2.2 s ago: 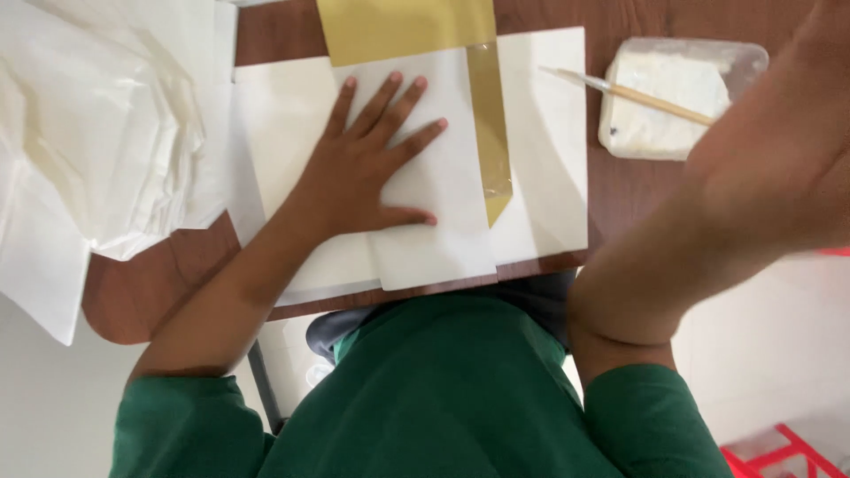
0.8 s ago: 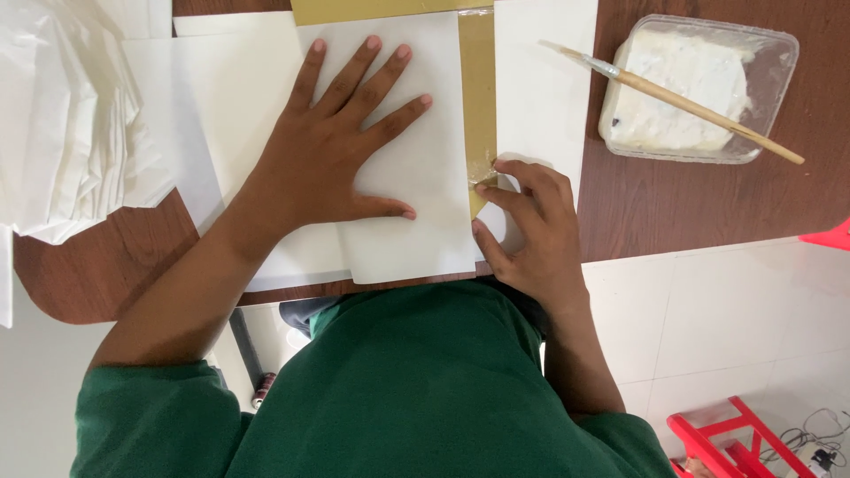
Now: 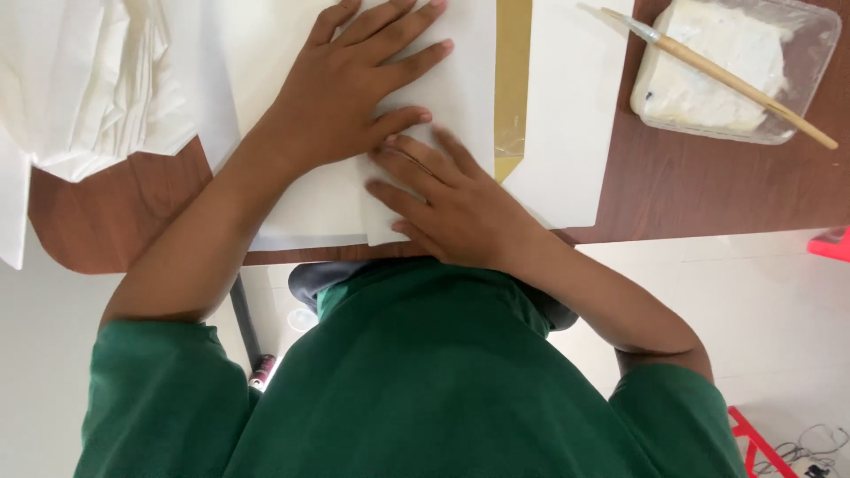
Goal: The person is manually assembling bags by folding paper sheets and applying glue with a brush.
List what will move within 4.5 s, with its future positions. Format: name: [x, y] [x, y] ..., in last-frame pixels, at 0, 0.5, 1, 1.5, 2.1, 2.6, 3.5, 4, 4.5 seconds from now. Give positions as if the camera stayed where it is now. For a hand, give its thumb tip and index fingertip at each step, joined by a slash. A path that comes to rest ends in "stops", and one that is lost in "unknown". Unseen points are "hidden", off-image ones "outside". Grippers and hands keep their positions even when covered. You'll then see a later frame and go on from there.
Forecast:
folded white paper sheet: [462, 109] [462, 109] [462, 109] [471, 106] [459, 111] [458, 110] [443, 111] [445, 110] [452, 107]
left hand: [427, 105]/[445, 45] [432, 106]/[452, 43] [430, 107]/[452, 36] [432, 104]/[453, 39] [425, 105]/[446, 39] [426, 107]/[444, 40] [424, 105]/[445, 39] [424, 105]/[446, 40] [437, 141]/[440, 41]
right hand: [390, 219]/[371, 184] [398, 280]/[371, 248] [425, 181]/[448, 97] [507, 214]/[565, 172] [543, 179]/[593, 151] [536, 182]/[552, 203] [509, 177]/[536, 210] [516, 176]/[547, 153] [537, 118]/[569, 131]

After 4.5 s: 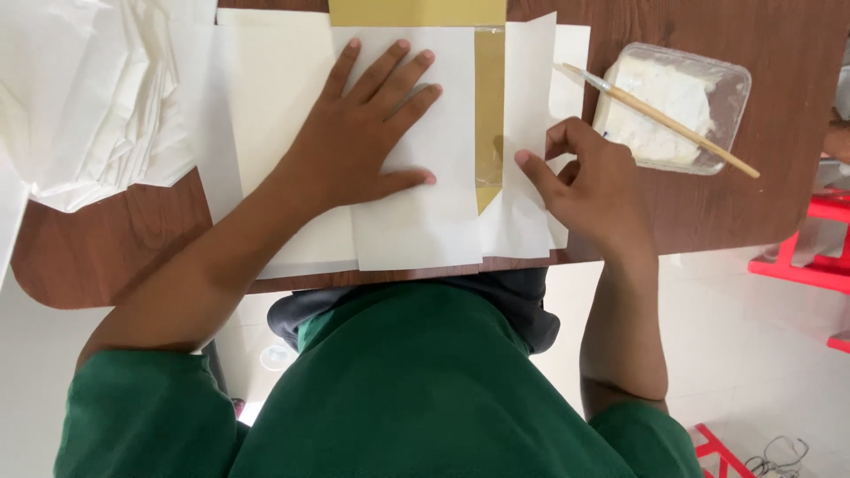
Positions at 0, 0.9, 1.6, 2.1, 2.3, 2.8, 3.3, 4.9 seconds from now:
folded white paper sheet: [444, 146] [424, 140] [426, 121] [425, 121] [425, 125] [425, 133] [424, 146] [422, 161]
left hand: [430, 175]/[433, 90] [435, 178]/[433, 90] [438, 170]/[436, 82] [440, 171]/[438, 82] [440, 174]/[437, 83] [439, 176]/[437, 87] [434, 178]/[439, 87] [421, 113]/[445, 63]
right hand: [519, 156]/[546, 166] [500, 129]/[502, 143] [474, 122]/[485, 141] [473, 131]/[493, 143] [474, 135]/[494, 147] [470, 132]/[486, 144] [477, 111]/[483, 63] [449, 146]/[464, 83]

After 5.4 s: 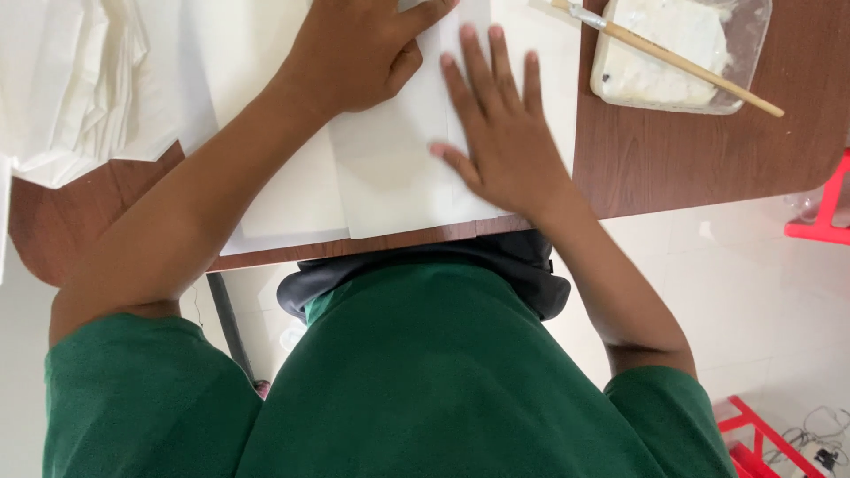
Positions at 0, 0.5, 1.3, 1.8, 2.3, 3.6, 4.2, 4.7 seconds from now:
folded white paper sheet: [418, 106] [409, 94] [403, 105] [399, 97] [401, 94] [403, 101] [399, 108] [426, 105]
right hand: [427, 145]/[445, 56] [481, 224]/[455, 194] [415, 158]/[429, 66] [429, 261]/[421, 222] [343, 215]/[326, 151] [432, 114]/[427, 47] [411, 180]/[408, 114] [519, 187]/[512, 142]

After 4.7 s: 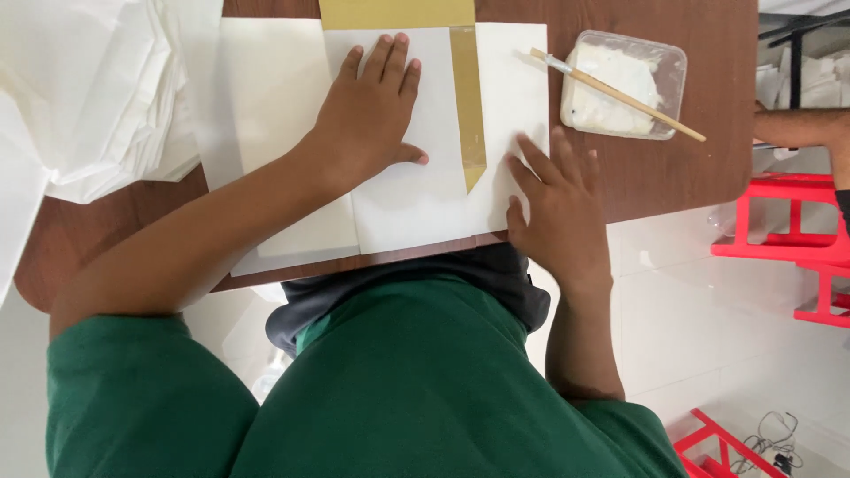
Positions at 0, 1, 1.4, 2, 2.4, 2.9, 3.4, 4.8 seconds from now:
wooden glue brush: [615, 93] [696, 86] [752, 114] [753, 146] [746, 179] [734, 172] [730, 177] [746, 124]
clear plastic tub of white glue: [623, 85] [623, 85] [623, 85] [623, 85] [648, 89] [643, 80] [642, 79] [624, 82]
left hand: [425, 158]/[414, 60] [411, 169]/[405, 70] [447, 124]/[424, 51] [590, 146]/[620, 8] [626, 130]/[615, 46] [624, 123]/[612, 42] [626, 122]/[609, 39] [528, 107]/[545, 22]
right hand: [519, 200]/[511, 164] [724, 47]/[767, 45] [756, 119]/[750, 92] [755, 101]/[737, 106] [734, 122]/[720, 121] [701, 113]/[688, 127] [702, 116]/[676, 135] [779, 110]/[738, 114]

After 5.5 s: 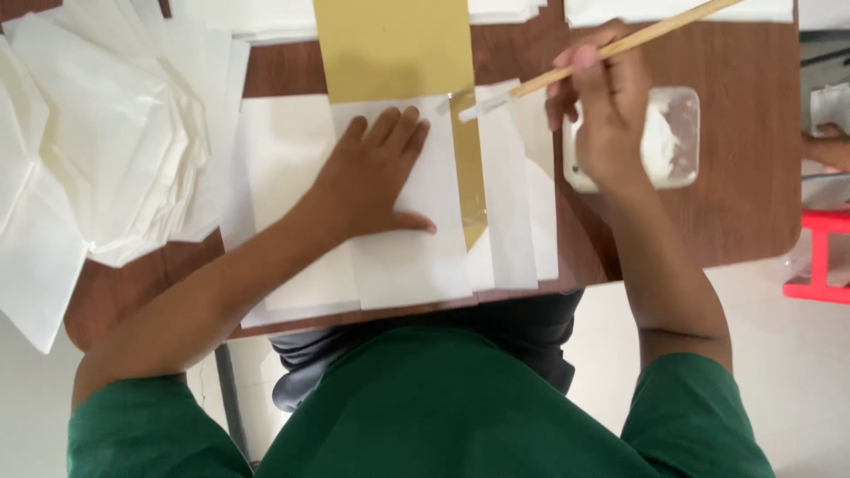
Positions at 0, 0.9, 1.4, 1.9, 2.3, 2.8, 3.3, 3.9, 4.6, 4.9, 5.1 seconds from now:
wooden glue brush: [604, 52] [555, 223] [561, 144] [567, 153] [561, 190] [566, 178] [568, 110] [566, 154] [568, 140] [583, 129] [578, 154]
left hand: [431, 233]/[418, 125] [435, 245]/[415, 123] [436, 245]/[418, 123] [437, 245]/[417, 119] [437, 250]/[419, 111] [436, 250]/[418, 113] [436, 249]/[420, 111] [434, 246]/[423, 110] [432, 244]/[424, 108] [432, 242]/[426, 106] [443, 221]/[426, 95]
right hand: [582, 46]/[565, 64] [473, 185]/[482, 177] [486, 175]/[486, 184] [488, 150]/[493, 171] [485, 142]/[492, 155] [479, 174]/[519, 193] [506, 108]/[498, 118] [507, 119]/[501, 119] [498, 127]/[488, 130] [553, 114]/[537, 113] [516, 129]/[504, 128]

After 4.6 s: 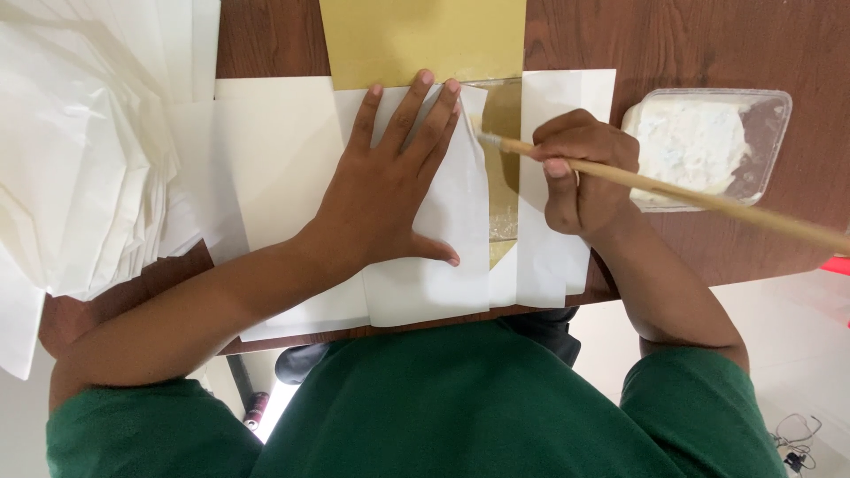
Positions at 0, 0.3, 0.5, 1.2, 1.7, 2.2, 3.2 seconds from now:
wooden glue brush: [644, 183] [672, 183] [654, 204] [635, 218] [632, 236] [634, 219] [647, 166]
left hand: [452, 262]/[456, 104] [452, 257]/[458, 100] [467, 239]/[461, 89] [471, 244]/[472, 82] stops
right hand: [555, 154]/[539, 148] [638, 161]/[610, 143] [579, 161]/[559, 148] [537, 177]/[520, 173] [529, 215]/[520, 215] [551, 199]/[545, 218] [546, 141]/[537, 141]

